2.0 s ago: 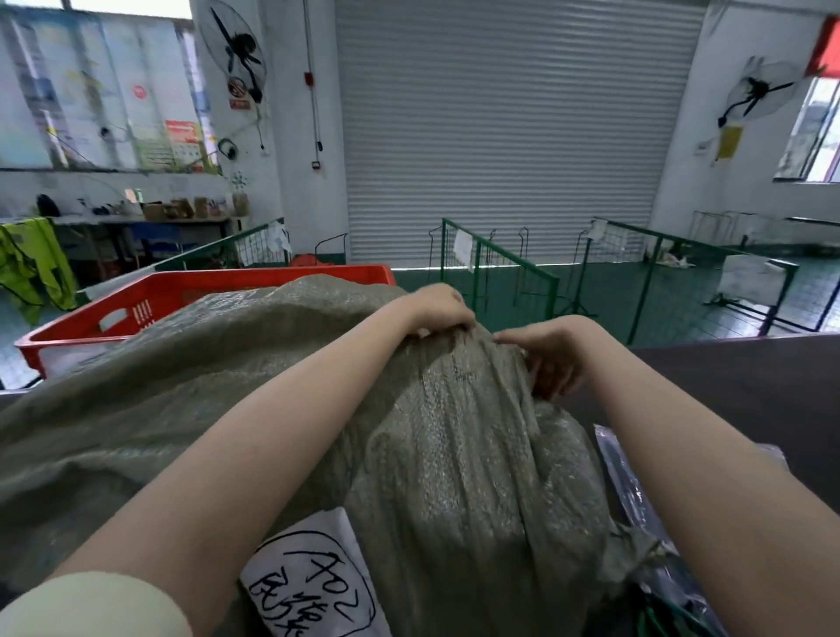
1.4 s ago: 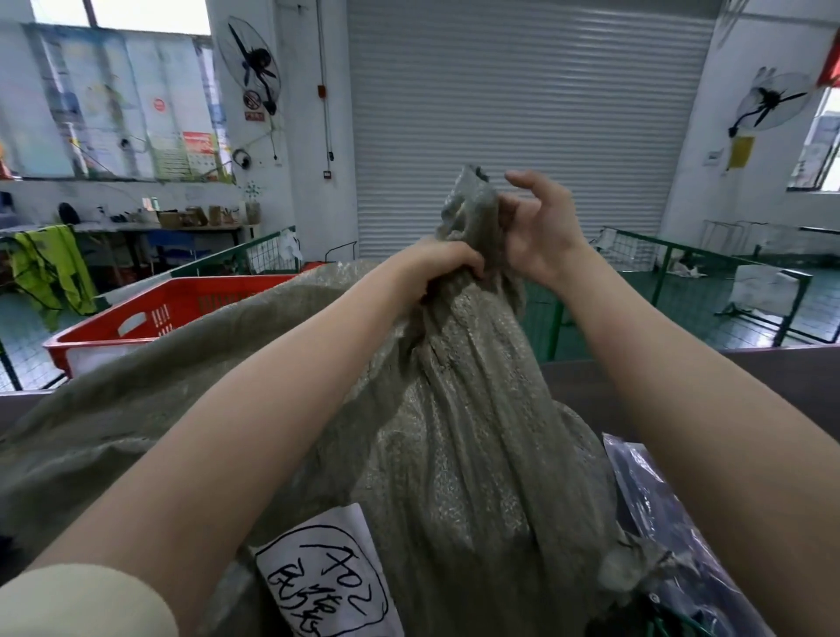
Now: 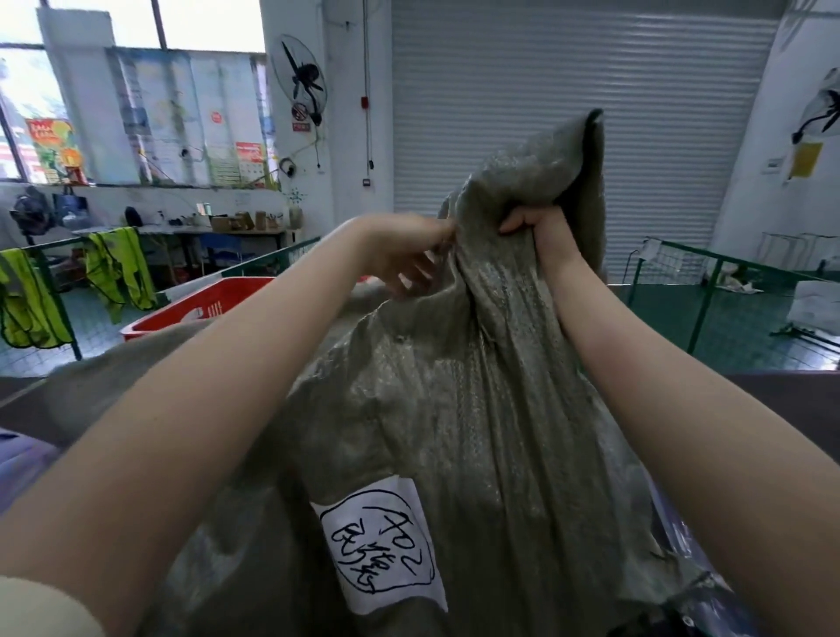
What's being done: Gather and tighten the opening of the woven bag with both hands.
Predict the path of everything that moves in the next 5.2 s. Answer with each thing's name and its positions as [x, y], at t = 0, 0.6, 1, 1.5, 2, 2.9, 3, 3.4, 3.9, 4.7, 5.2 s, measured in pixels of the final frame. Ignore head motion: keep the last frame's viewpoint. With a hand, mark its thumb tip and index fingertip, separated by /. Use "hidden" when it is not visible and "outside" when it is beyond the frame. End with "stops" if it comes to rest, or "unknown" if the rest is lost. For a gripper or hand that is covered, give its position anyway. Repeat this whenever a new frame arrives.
gray-green woven bag: [400, 440] [417, 396] [421, 383] [405, 373] [403, 394] [399, 401] [404, 409] [408, 410] [406, 401] [427, 389] [413, 398]
left hand: [470, 227]/[460, 270] [490, 185]/[482, 178] [536, 127]/[538, 144] [468, 183]/[453, 179] [443, 228]/[428, 215] [462, 167]/[486, 198] [434, 170]/[440, 191] [418, 233]/[406, 231] [416, 163]/[425, 165] [466, 185]/[475, 158] [413, 220]/[406, 254]
right hand: [499, 232]/[486, 225] [547, 179]/[517, 193] [468, 206]/[460, 210] [483, 217]/[471, 201] [470, 269]/[467, 272] [425, 239]/[418, 241] [439, 254]/[437, 260] [432, 234]/[421, 243] [425, 261]/[412, 259] [418, 256]/[411, 257] [420, 271]/[412, 271]

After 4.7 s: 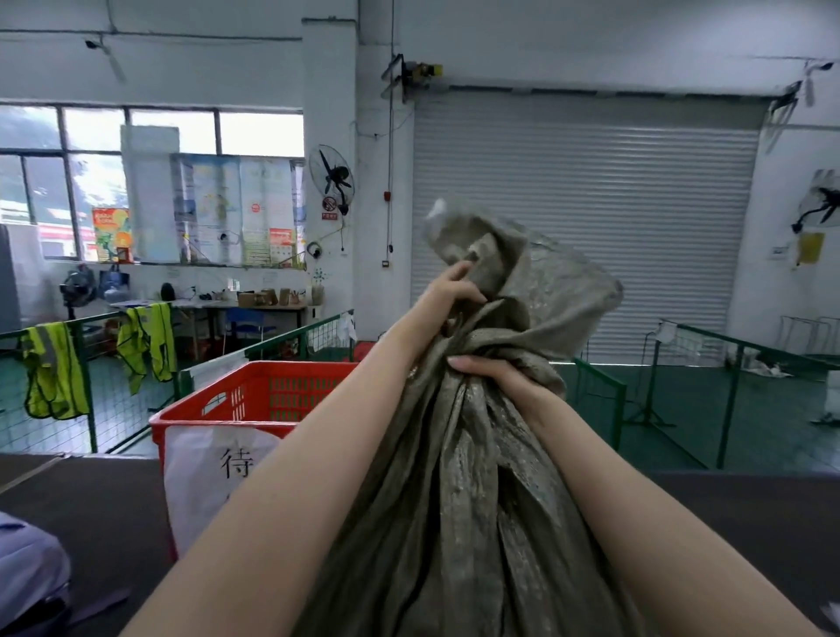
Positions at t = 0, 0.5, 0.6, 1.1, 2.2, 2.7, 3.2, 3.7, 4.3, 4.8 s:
gray-green woven bag: [453, 506] [437, 512] [435, 515] [433, 520] [455, 573] [446, 591] [436, 608] [453, 604] [420, 598] outside
left hand: [490, 304]/[497, 276] [439, 328]/[431, 358] [445, 320]/[443, 336] [466, 319]/[458, 365] [417, 444]/[424, 446] [361, 494]/[369, 503] [360, 508]/[377, 512] [463, 385]/[454, 379] [447, 413]/[434, 424] [457, 464]/[454, 432]
right hand: [445, 366]/[438, 367] [446, 377]/[438, 378] [440, 378]/[432, 373] [441, 358]/[431, 361] [582, 377]/[553, 398] [590, 381]/[595, 385] [581, 369]/[583, 376] [436, 464]/[431, 462] [419, 430]/[442, 414] [428, 446]/[419, 450]

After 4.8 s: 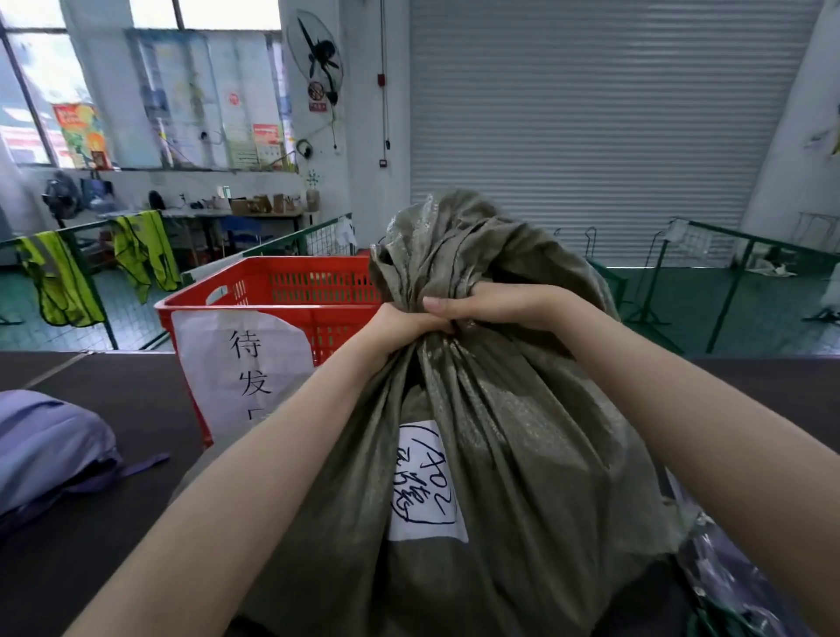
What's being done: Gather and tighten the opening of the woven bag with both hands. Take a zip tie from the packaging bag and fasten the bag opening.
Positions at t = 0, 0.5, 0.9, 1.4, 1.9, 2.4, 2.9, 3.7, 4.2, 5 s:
gray-green woven bag: [440, 466] [433, 457] [337, 455] [273, 470] [315, 470] [279, 465] [300, 461] [398, 487] [433, 517] [433, 517]
green-handled scissors: [715, 615] [715, 615] [715, 615] [715, 615] [715, 615] [715, 615] [715, 615] [729, 617] [678, 626] [678, 626]
clear packet of black zip ties: [728, 565] [728, 565] [728, 565] [728, 565] [728, 565] [728, 565] [728, 565] [728, 565] [751, 535] [747, 538]
left hand: [452, 329]/[450, 303] [425, 316]/[419, 312] [428, 324]/[418, 320] [448, 410]/[434, 400] [507, 521]/[496, 517] unknown
right hand: [423, 309]/[415, 315] [522, 389]/[529, 392] [445, 465]/[442, 474] [562, 435]/[514, 441] [579, 446]/[553, 441] [584, 486]/[546, 489] [571, 479]/[543, 484] [704, 622]/[726, 601] [743, 624]/[734, 617] [738, 631]/outside

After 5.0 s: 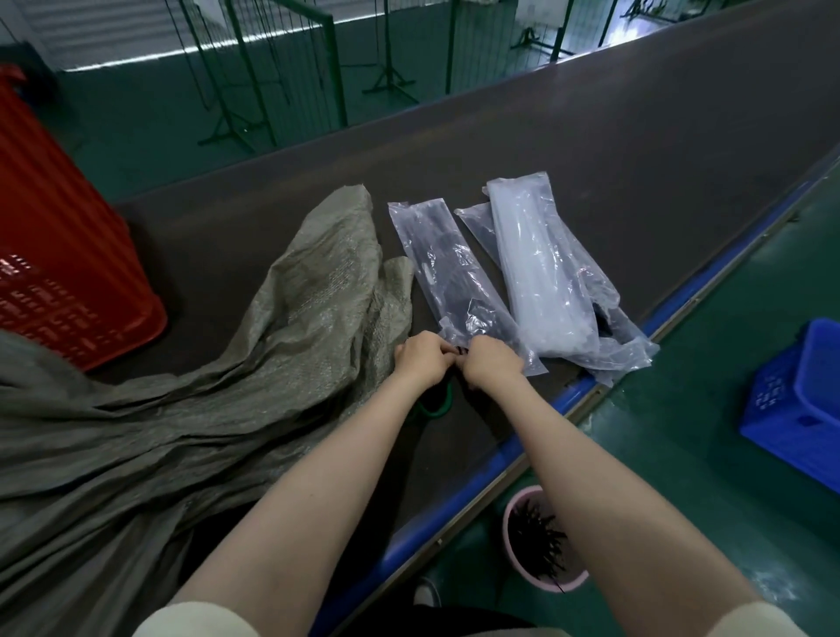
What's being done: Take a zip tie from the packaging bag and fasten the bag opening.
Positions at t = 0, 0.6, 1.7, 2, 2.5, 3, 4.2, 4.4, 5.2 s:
gray-green woven bag: [125, 453] [125, 453] outside outside outside outside outside stops
black zip tie: hidden hidden [348, 413] [311, 446] [275, 547] hidden [159, 399] [156, 387] [134, 388]
clear packet of black zip ties: [457, 282] [455, 281] [440, 316] stops
left hand: [455, 354]/[458, 356] [475, 358]/[473, 376] [274, 429]/[236, 308] [253, 490]/[240, 380] [139, 378]/[140, 364] [180, 413]/[106, 386] [106, 383]/[99, 393] [52, 335]/[75, 354] [126, 362]/[106, 405]
right hand: [464, 357]/[473, 354] [467, 355]/[470, 359] [340, 412]/[333, 430] [305, 441]/[294, 456] [277, 493]/[268, 514] [189, 427]/[187, 423] [109, 433]/[96, 454] [124, 409]/[118, 408] [132, 397]/[125, 440]

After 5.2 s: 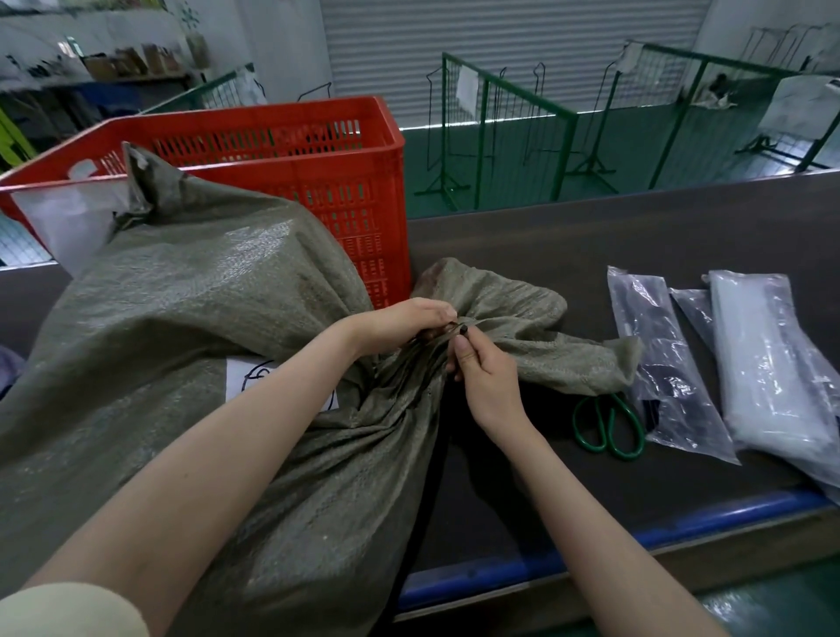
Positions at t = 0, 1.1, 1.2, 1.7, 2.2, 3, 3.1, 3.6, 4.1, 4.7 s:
black zip tie: [461, 330] [446, 333] [446, 336] [443, 340] [434, 345] [426, 379] [431, 399] [425, 384] [435, 400] [461, 408]
left hand: [456, 313]/[450, 333] [445, 333]/[454, 326] [446, 341]/[459, 334] [447, 349]/[454, 338] [427, 348]/[434, 345] [418, 376]/[427, 364] [413, 379]/[419, 368] [397, 381]/[405, 375] [396, 384]/[404, 376] [467, 385]/[477, 403]
right hand: [454, 335]/[447, 359] [442, 339]/[441, 364] [438, 337]/[437, 362] [447, 332]/[449, 359] [465, 336]/[466, 366] [408, 374]/[428, 395] [407, 377]/[425, 391] [421, 386]/[439, 400] [423, 394]/[445, 417] [476, 390]/[471, 375]

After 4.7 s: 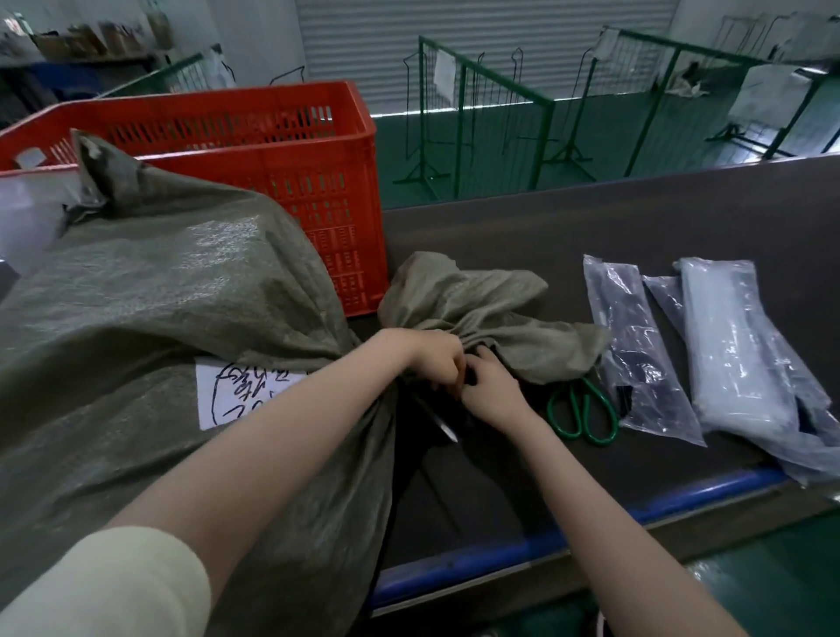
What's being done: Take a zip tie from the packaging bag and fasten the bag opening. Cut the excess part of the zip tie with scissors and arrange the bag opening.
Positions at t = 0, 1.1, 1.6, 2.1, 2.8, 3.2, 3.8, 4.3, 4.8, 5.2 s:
gray-green woven bag: [197, 368] [219, 351] [211, 353] [200, 406] stops
green-handled scissors: [580, 405] [561, 415] [510, 400] [470, 387] [433, 361] [432, 352] [464, 339] [590, 363] [627, 392] [605, 391]
black zip tie: [433, 415] [433, 415] [389, 362] [345, 311] [345, 308] [349, 316] [354, 271] [554, 336] [559, 339] [557, 319]
left hand: [443, 378]/[454, 395] [447, 346]/[471, 322] [432, 328]/[443, 292] [348, 315]/[381, 330] [378, 327]/[364, 335] [379, 325]/[368, 332] [408, 317]/[393, 332] [566, 415]/[556, 428] [576, 378]/[549, 378] [572, 401]/[563, 400]
right hand: [453, 383]/[448, 368] [553, 418]/[566, 428] [494, 404]/[507, 405] [470, 395]/[478, 380] [429, 375]/[448, 345] [432, 360]/[457, 335] [463, 343]/[485, 323] [577, 365]/[600, 388] [608, 402]/[624, 412] [583, 397]/[586, 380]

